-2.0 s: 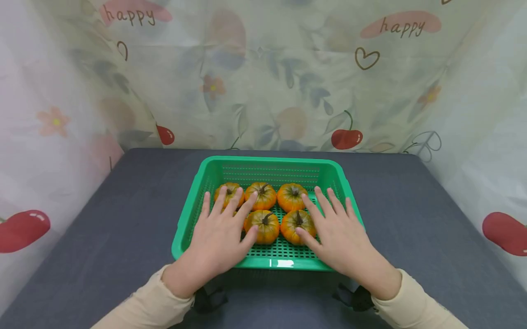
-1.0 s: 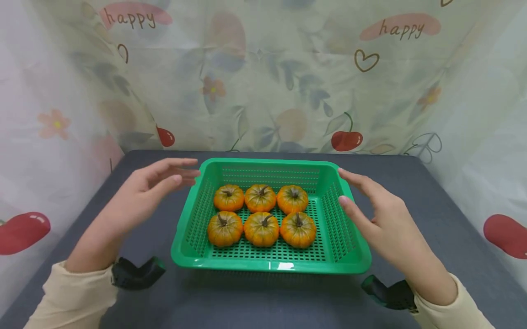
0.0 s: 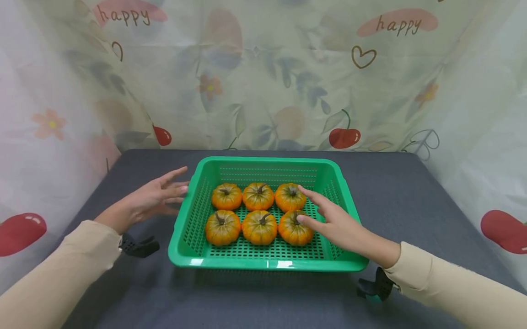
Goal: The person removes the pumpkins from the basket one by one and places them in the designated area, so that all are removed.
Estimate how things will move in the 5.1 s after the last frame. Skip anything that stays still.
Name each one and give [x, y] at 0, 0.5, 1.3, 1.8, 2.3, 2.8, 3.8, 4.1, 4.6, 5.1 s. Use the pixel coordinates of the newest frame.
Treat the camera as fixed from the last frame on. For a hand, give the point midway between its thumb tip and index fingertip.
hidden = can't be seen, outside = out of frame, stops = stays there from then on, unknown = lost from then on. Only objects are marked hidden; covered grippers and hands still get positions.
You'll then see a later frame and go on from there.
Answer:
small orange pumpkin: [296, 228] [296, 228] [295, 229] [295, 230] [296, 227] [308, 211] [363, 165] [376, 161] [372, 176] [363, 192]
right hand: [296, 199] [290, 209] [289, 223] [290, 227] [291, 223] [303, 208] [358, 162] [369, 157] [365, 172] [357, 188]

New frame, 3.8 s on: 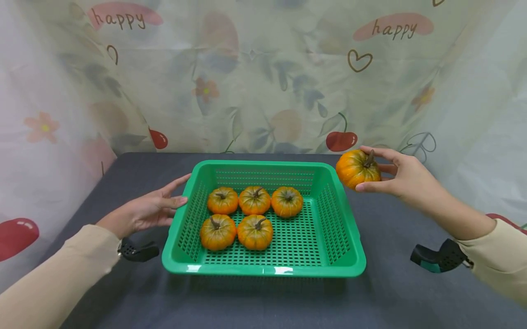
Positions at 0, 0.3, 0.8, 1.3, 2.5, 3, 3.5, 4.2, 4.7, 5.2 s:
small orange pumpkin: [358, 170] [371, 166] [368, 180] [359, 196] stops
right hand: [354, 166] [365, 161] [362, 176] [354, 191] [352, 190] [352, 191] [352, 191] [356, 177] [357, 137] [295, 155]

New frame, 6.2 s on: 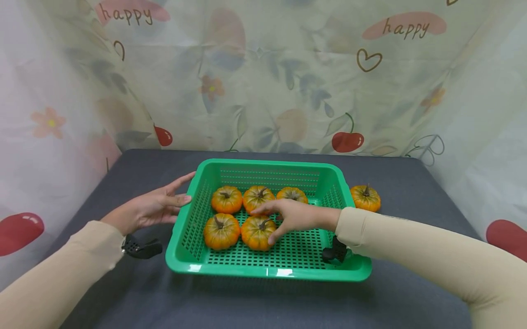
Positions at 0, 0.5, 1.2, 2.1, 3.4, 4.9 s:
small orange pumpkin: [259, 233] [258, 235] [260, 232] [283, 195] [385, 158] [400, 197]
right hand: [259, 225] [257, 232] [257, 230] [280, 193] [381, 156] [391, 191]

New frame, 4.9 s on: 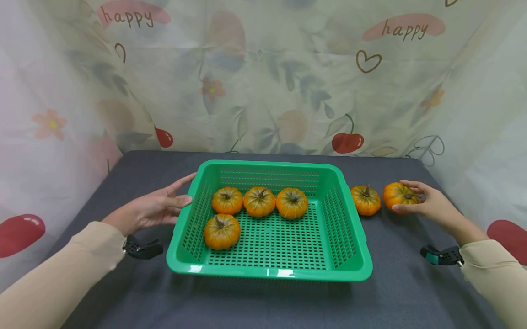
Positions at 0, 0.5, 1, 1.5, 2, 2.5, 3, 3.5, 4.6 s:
right hand: [391, 192] [387, 197] [387, 197] [387, 197] [387, 197] [392, 190] [393, 154] [353, 143] [284, 188]

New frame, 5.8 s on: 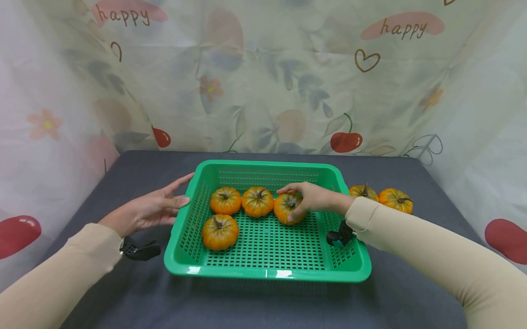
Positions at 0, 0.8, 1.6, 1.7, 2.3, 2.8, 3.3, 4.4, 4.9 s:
small orange pumpkin: [290, 208] [290, 207] [323, 165] [332, 160] [396, 153] [429, 169] [439, 188] [432, 210] [432, 211]
right hand: [281, 204] [282, 202] [316, 159] [324, 154] [386, 145] [420, 160] [430, 176] [421, 196] [422, 198]

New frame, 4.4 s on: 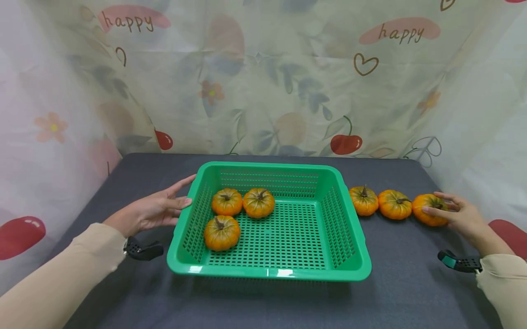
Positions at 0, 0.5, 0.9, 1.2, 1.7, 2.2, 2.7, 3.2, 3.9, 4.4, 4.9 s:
right hand: [421, 198] [421, 199] [420, 200] [421, 199] [421, 200] [422, 199] [427, 179] [414, 147] [313, 153] [251, 192] [228, 214]

